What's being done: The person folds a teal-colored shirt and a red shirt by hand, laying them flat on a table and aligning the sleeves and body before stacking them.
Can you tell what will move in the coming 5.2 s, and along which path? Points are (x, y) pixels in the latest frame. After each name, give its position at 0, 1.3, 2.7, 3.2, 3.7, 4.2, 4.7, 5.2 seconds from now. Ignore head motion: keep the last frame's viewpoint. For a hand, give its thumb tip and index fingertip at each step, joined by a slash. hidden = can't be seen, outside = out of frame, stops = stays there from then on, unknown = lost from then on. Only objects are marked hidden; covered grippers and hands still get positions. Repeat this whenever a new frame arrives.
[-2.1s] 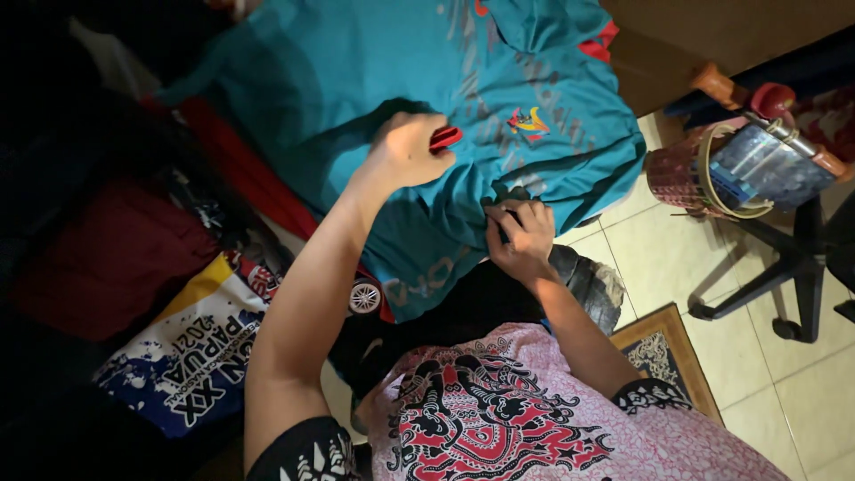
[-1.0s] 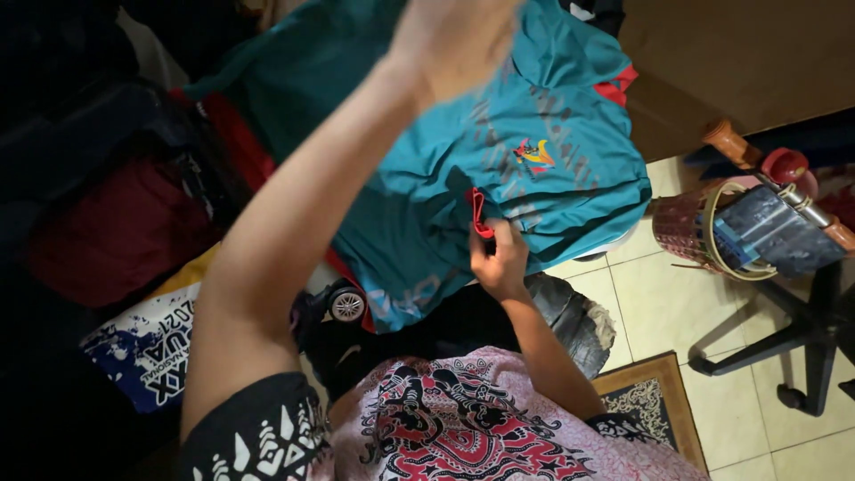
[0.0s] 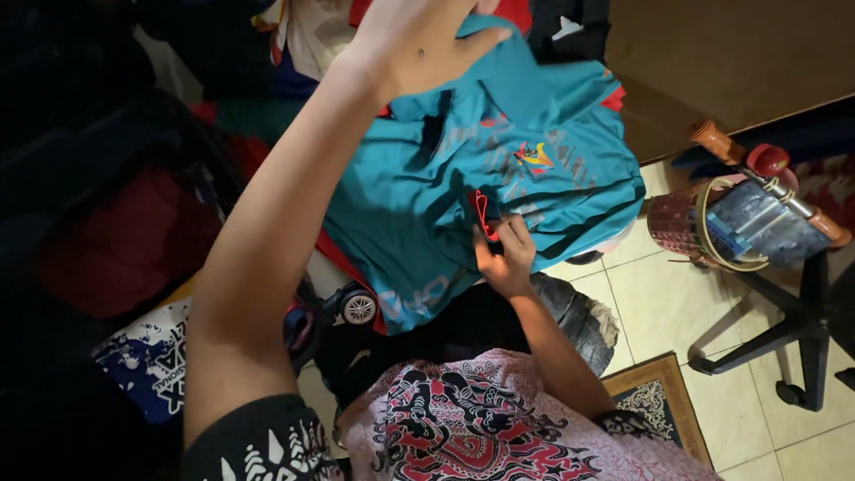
teal long-sleeved shirt with red trim: (461, 167) (445, 197) (449, 160) (418, 152) (424, 152) (461, 153) (471, 162) (471, 164)
left hand: (492, 41)/(468, 17) (444, 92)/(444, 76) outside (381, 64)/(366, 23) (381, 78)/(364, 57) (383, 115)/(372, 58) (477, 109)/(466, 80) (460, 126)/(451, 129)
right hand: (478, 229)/(486, 227) (482, 178)/(522, 127) outside (412, 45)/outside (446, 6)/outside (526, 67)/(520, 47) (507, 205)/(519, 187) (539, 193)/(547, 178)

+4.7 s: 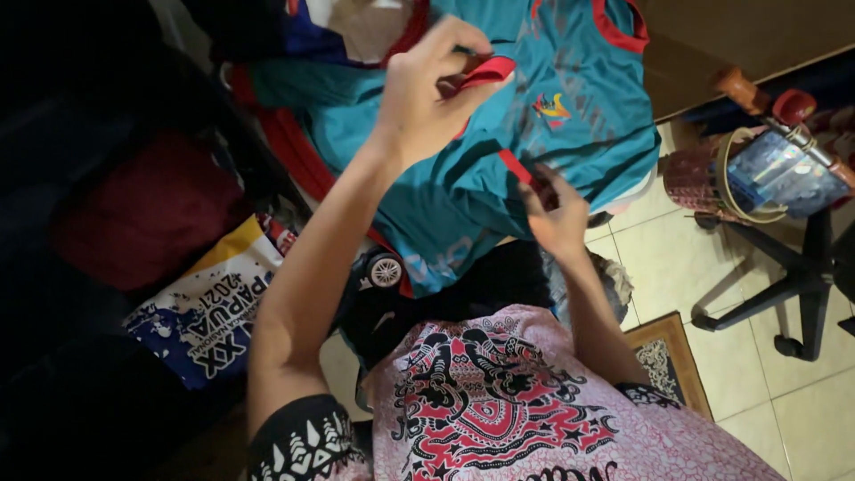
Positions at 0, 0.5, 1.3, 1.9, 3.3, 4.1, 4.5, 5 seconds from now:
teal long-sleeved shirt with red trim: (488, 140) (488, 142) (486, 145) (482, 122) (490, 115) (482, 123) (487, 111) (484, 120)
left hand: (499, 82)/(487, 48) (478, 100)/(467, 103) (494, 125)/(487, 121) (498, 131)/(491, 126) (502, 167)/(509, 156) (473, 162)/(477, 164) (459, 144)/(465, 146) (446, 133)/(456, 142)
right hand: (524, 185)/(538, 165) (561, 173)/(571, 157) (576, 152)/(569, 144) (503, 158)/(555, 129) (530, 195)/(560, 166) (501, 173)/(519, 113) (499, 161)/(492, 142) (495, 168)/(491, 148)

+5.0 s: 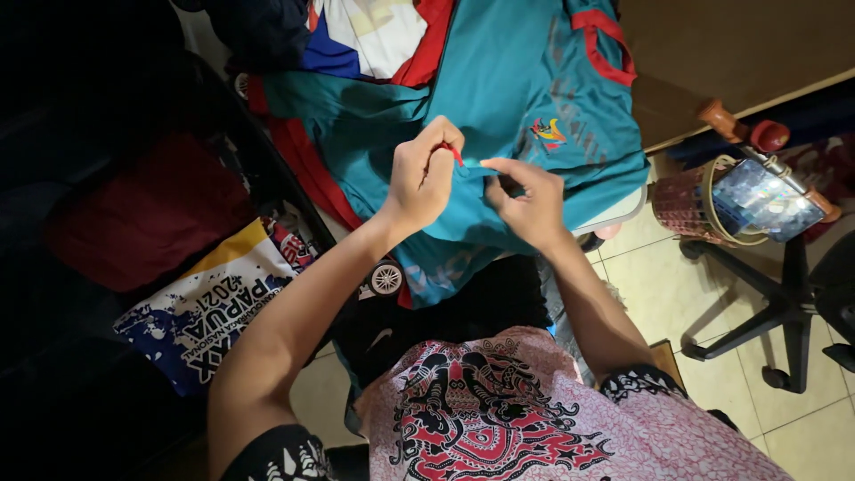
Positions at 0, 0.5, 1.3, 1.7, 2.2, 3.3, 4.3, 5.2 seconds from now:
teal long-sleeved shirt with red trim: (481, 134) (481, 127) (477, 131) (480, 147) (473, 155) (484, 197) (442, 188) (489, 229)
left hand: (443, 146)/(453, 155) (459, 172)/(469, 185) (452, 201)/(469, 213) (440, 218)/(454, 233) (395, 168)/(406, 184) (67, 125)/(108, 181) (34, 267)/(67, 286) (19, 128)/(8, 139)
right hand: (492, 181)/(488, 161) (481, 198)/(472, 155) (498, 143)/(498, 118) (510, 150)/(510, 138) (511, 187)/(494, 177) (530, 232)/(531, 222) (537, 208)/(546, 189) (668, 236)/(667, 213)

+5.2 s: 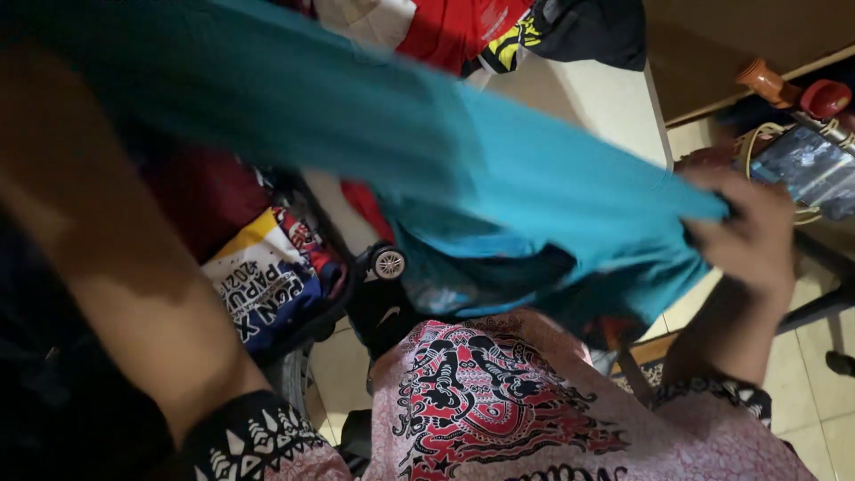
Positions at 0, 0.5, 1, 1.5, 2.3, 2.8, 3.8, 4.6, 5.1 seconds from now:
teal long-sleeved shirt with red trim: (494, 200) (558, 137) (578, 133) (573, 127) (535, 137) (543, 135) (563, 119) (565, 116) (555, 107)
right hand: (688, 209)/(688, 186) (679, 59)/(687, 83) (689, 82)/(707, 61) (554, 182)/(569, 188) (549, 212)/(536, 170) (530, 204)/(532, 194) (501, 245)/(517, 238) (493, 155)/(486, 142) (494, 173)/(505, 145)

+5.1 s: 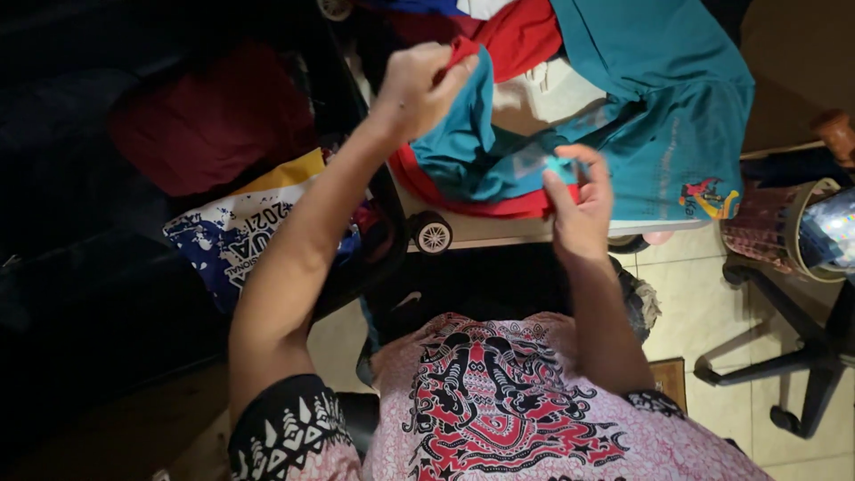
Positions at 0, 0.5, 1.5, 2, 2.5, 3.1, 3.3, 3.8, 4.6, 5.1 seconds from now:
teal long-sleeved shirt with red trim: (621, 120) (628, 117) (645, 121) (649, 125) (648, 134) (625, 131) (619, 125) (619, 126) (612, 138) (609, 132)
left hand: (473, 60)/(451, 69) (510, 55)/(510, 47) (480, 183)/(504, 187) (528, 133)/(544, 129) (507, 107)/(530, 113) (409, 105)/(418, 99) (413, 100)/(414, 100) (418, 71)/(435, 61) (409, 102)/(401, 101) (405, 100)/(403, 99)
right hand: (544, 173)/(564, 147) (580, 176)/(638, 171) (611, 157)/(606, 127) (571, 197)/(580, 176) (511, 198)/(559, 166) (448, 249)/(445, 226) (447, 260)/(441, 243) (449, 273)/(452, 274) (564, 169)/(558, 156) (637, 116)/(690, 71)

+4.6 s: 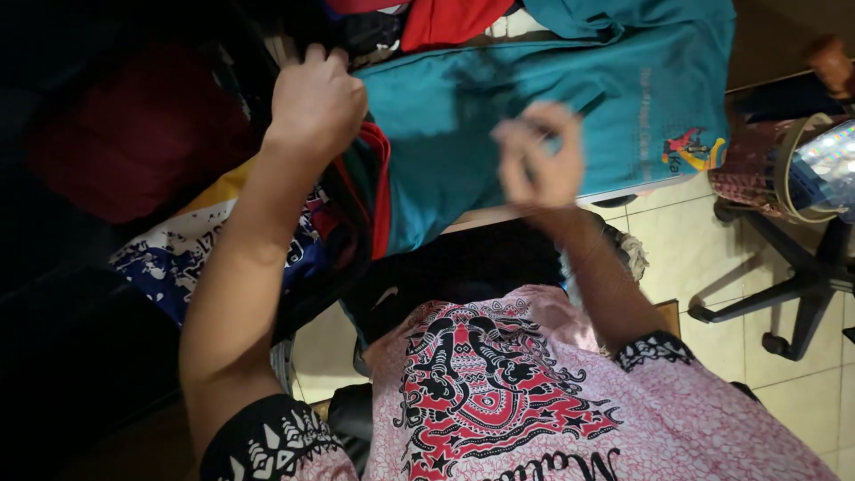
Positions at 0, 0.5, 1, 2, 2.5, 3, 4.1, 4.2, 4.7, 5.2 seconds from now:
teal long-sleeved shirt with red trim: (561, 107) (557, 101) (533, 111) (545, 98) (543, 108) (562, 112) (573, 108) (573, 107) (565, 102) (560, 110)
left hand: (349, 102)/(341, 102) (344, 100)/(342, 100) (345, 72)/(349, 59) (339, 52)/(350, 44) (324, 58)/(349, 48) (331, 77)/(363, 51) (426, 90)/(427, 67) (429, 102)/(427, 73) (407, 77)/(410, 54) (406, 101)/(418, 73)
right hand: (515, 147)/(505, 135) (587, 79)/(633, 24) (531, 98)/(550, 56) (369, 224)/(373, 210) (404, 242)/(385, 228) (421, 271)/(409, 265) (542, 173)/(551, 162) (541, 168)/(551, 157) (537, 185)/(543, 175) (507, 47)/(505, 37)

